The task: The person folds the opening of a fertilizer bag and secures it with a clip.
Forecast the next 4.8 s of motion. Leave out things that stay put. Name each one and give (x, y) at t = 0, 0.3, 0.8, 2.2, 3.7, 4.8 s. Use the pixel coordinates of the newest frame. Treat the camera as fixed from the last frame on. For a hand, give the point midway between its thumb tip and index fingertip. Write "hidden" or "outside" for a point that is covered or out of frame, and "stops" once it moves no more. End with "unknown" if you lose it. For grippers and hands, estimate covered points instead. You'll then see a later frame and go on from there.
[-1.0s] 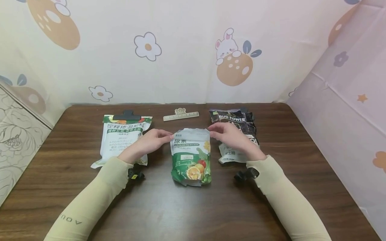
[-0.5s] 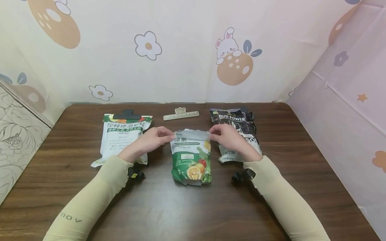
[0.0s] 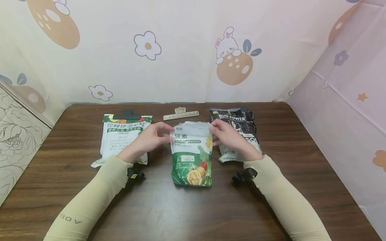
green and white fertilizer bag: (192, 155) (191, 154) (191, 152) (189, 143) (188, 139) (189, 140)
left hand: (179, 135) (179, 135) (177, 132) (173, 121) (168, 118) (172, 121)
right hand: (215, 130) (214, 135) (214, 134) (218, 123) stops

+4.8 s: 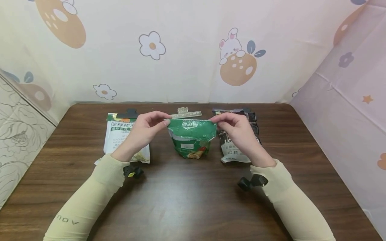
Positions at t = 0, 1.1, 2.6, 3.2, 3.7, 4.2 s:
left hand: (175, 121) (179, 124) (180, 127) (182, 128) stops
right hand: (221, 122) (183, 124) (214, 127) (215, 127) (214, 128) (217, 114)

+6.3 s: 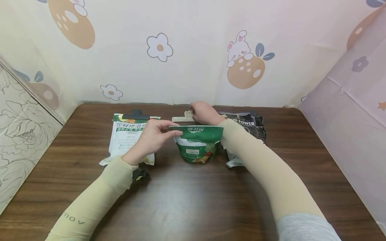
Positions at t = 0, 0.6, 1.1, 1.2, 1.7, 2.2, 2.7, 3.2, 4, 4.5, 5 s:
wide cream bag clip: (189, 118) (189, 118) (188, 119) (189, 118) (193, 113) (192, 108) (192, 108) (193, 113) (192, 127) stops
right hand: (198, 113) (198, 117) (195, 115) (195, 115) (198, 110) (198, 103) (200, 101) (203, 105) (199, 120) stops

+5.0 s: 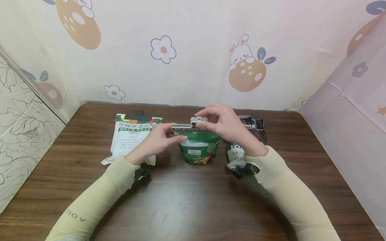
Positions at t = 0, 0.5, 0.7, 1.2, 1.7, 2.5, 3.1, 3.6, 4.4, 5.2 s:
left hand: (191, 135) (187, 143) (186, 145) (187, 145) (187, 145) (184, 142) (183, 140) (185, 140) (185, 144) (182, 145)
right hand: (202, 122) (217, 130) (222, 139) (220, 144) (222, 146) (222, 145) (218, 143) stops

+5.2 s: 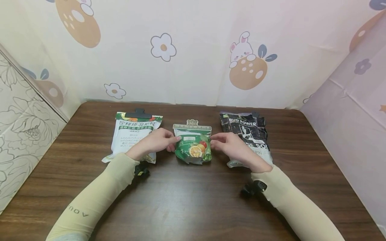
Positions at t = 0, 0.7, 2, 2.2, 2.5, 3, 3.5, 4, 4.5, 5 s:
wide cream bag clip: (192, 126) (200, 128) stops
left hand: (183, 143) (185, 135) (216, 112) (222, 113) (230, 111) (233, 110) (233, 109) (234, 111) (235, 107) (236, 103)
right hand: (216, 141) (222, 136) (274, 125) (280, 124) (279, 126) (274, 131) (275, 130) (277, 130) (281, 130) (283, 128)

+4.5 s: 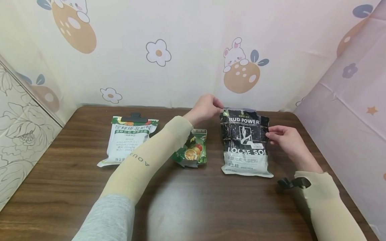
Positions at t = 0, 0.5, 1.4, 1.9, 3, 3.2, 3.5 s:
black and white Bud Power bag: (245, 141) (246, 138) (244, 131) (244, 129) (241, 129) stops
left hand: (229, 110) (230, 106) (230, 98) (226, 97) (240, 100) (244, 100) (252, 101)
right hand: (274, 132) (276, 130) (279, 127) (280, 128) (278, 128) (278, 126) (275, 125)

